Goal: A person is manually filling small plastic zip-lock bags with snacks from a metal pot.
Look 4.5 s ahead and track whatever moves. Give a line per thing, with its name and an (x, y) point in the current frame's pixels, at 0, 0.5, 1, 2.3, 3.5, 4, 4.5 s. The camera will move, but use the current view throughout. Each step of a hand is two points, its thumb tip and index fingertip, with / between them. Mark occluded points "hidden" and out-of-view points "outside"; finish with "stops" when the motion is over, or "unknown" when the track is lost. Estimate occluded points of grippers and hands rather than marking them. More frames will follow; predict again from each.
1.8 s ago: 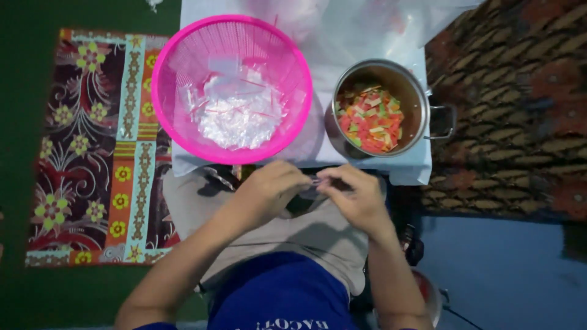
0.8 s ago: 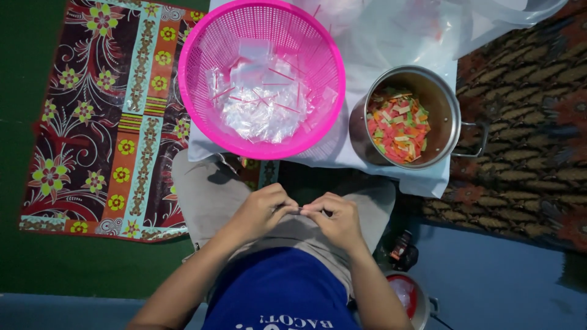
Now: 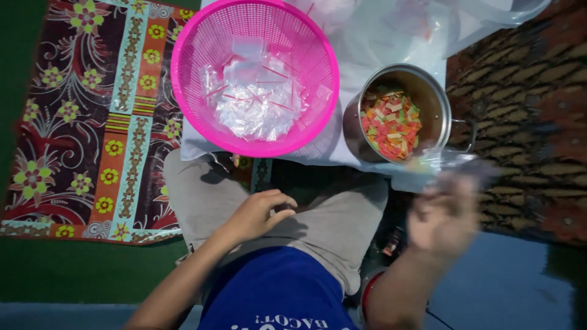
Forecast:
small clear zip-lock bag: hidden hidden hidden (298, 173) (298, 193) (292, 197) (293, 205)
left hand: (290, 214)/(293, 206) (291, 222)/(295, 214) (280, 205)/(285, 198) (278, 176)/(279, 166) (292, 207)/(294, 205) (291, 209)/(289, 208) (282, 212)/(293, 206)
right hand: (469, 182)/(456, 183) (527, 51)/(581, 42) (300, 199)/(306, 201) (294, 214)/(331, 171) (292, 202)/(298, 199) (292, 205)/(295, 201) (301, 209)/(300, 206)

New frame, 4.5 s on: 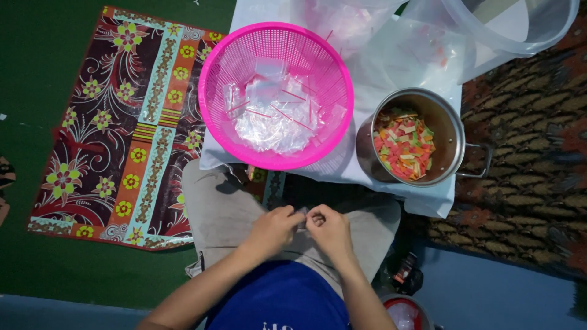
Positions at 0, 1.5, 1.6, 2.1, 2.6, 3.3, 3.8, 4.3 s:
small clear zip-lock bag: (302, 218) (361, 163) (368, 156) (389, 123) (396, 126) (404, 129) (402, 128) (353, 185)
pinch of colorful snack pieces: hidden hidden hidden (400, 135) (423, 128) (408, 128) hidden hidden
left hand: (290, 224)/(301, 220) (354, 173)/(346, 163) (361, 165)/(354, 158) (382, 132)/(379, 129) (377, 149)/(392, 125) (394, 139)/(401, 117) (389, 137)/(401, 115) (347, 187)/(343, 171)
right hand: (309, 223)/(308, 220) (391, 141)/(395, 137) (392, 142)/(395, 138) (407, 143)/(406, 140) (428, 137)/(428, 129) (420, 133)/(416, 121) (400, 159)/(414, 122) (358, 194)/(361, 189)

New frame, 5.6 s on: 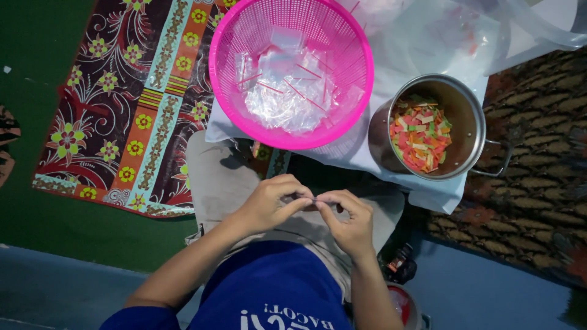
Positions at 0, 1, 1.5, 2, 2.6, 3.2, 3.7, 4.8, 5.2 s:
small clear zip-lock bag: (314, 201) (460, 183) hidden hidden hidden hidden hidden hidden hidden
small clear zip-lock bag: hidden hidden hidden hidden (303, 85) (319, 185) (318, 184) (303, 193) (317, 216)
left hand: (309, 201)/(311, 197) (303, 213)/(308, 203) (297, 228)/(303, 214) (287, 160)/(290, 153) (296, 82)/(296, 79) (303, 179)/(309, 178) (305, 198)/(306, 184) (296, 202)/(302, 203) (300, 217)/(303, 216)
right hand: (318, 201)/(316, 200) (481, 186)/(478, 189) unknown

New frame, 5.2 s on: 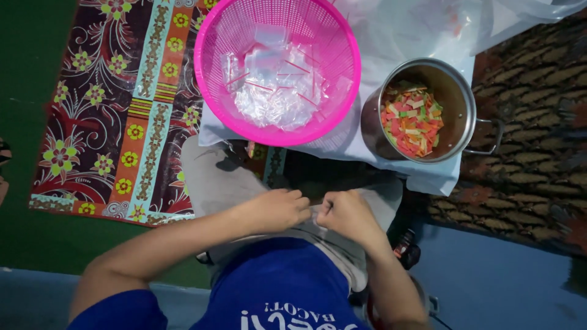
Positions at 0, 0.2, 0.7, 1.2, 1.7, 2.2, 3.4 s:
small clear zip-lock bag: (315, 211) (323, 195) (341, 150) (371, 131) (396, 103) (426, 101) (363, 193)
pinch of colorful snack pieces: hidden hidden hidden hidden (423, 106) (440, 102) hidden
left hand: (298, 214)/(301, 212) (305, 198)/(306, 199) (327, 156)/(332, 151) (360, 136)/(361, 131) (392, 107)/(391, 105) (413, 107)/(421, 86) (354, 195)/(356, 189)
right hand: (319, 216)/(327, 215) (341, 193)/(341, 192) (400, 123)/(406, 102) (399, 114)/(397, 107) (427, 107)/(423, 106) (454, 110)/(453, 99) (362, 200)/(366, 196)

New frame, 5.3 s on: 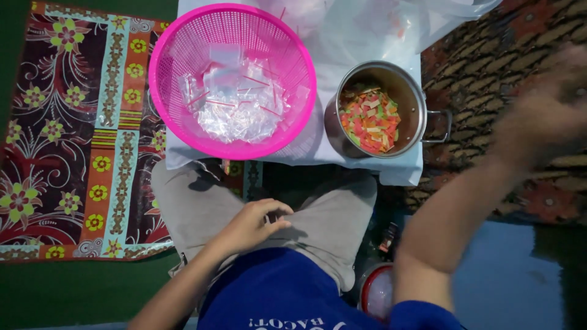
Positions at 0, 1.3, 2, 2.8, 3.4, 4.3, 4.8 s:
small clear zip-lock bag: hidden (241, 100) (295, 199) (291, 211) (288, 200) (284, 207) (293, 216)
left hand: (286, 226)/(290, 215) (236, 101)/(227, 95) (291, 197)/(290, 202) (283, 213)/(286, 210) (282, 212)/(283, 209) (278, 207)/(277, 211) (287, 240)/(286, 223)
right hand: (580, 68)/(568, 53) (294, 221)/(293, 216) (287, 215)/(300, 183) (294, 213)/(294, 209) (281, 203)/(289, 200) (287, 213)/(290, 211) (299, 221)/(304, 220)

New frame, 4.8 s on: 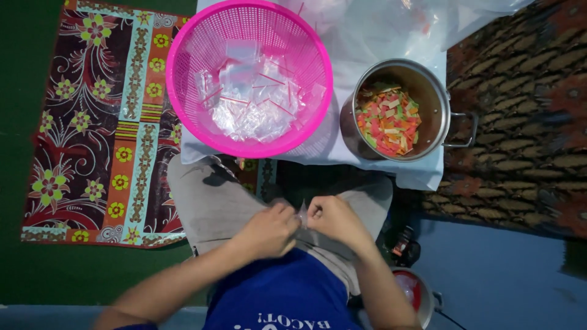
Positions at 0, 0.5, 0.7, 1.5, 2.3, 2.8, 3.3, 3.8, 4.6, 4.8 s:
small clear zip-lock bag: (302, 215) (353, 167) (374, 130) (375, 109) (378, 112) (386, 111) (385, 105) (376, 103) (387, 106) (384, 106)
pinch of colorful snack pieces: hidden hidden hidden hidden (409, 110) (406, 108) (392, 106) (376, 106) (386, 111) (382, 109)
left hand: (294, 239)/(294, 222) (339, 175)/(346, 169) (361, 138)/(367, 135) (359, 121)/(363, 117) (357, 140)/(380, 114) (361, 130)/(375, 111) (352, 131)/(375, 95) (369, 104)/(372, 91) (369, 113)/(377, 89) (364, 117)/(376, 91)
right hand: (308, 222)/(313, 221) (391, 161)/(393, 160) (399, 126)/(400, 115) (414, 113)/(409, 108) (418, 103)/(409, 102) (415, 99)/(412, 93) (404, 105)/(403, 92) (379, 109)/(386, 106) (405, 101)/(402, 97) (396, 104)/(397, 92)

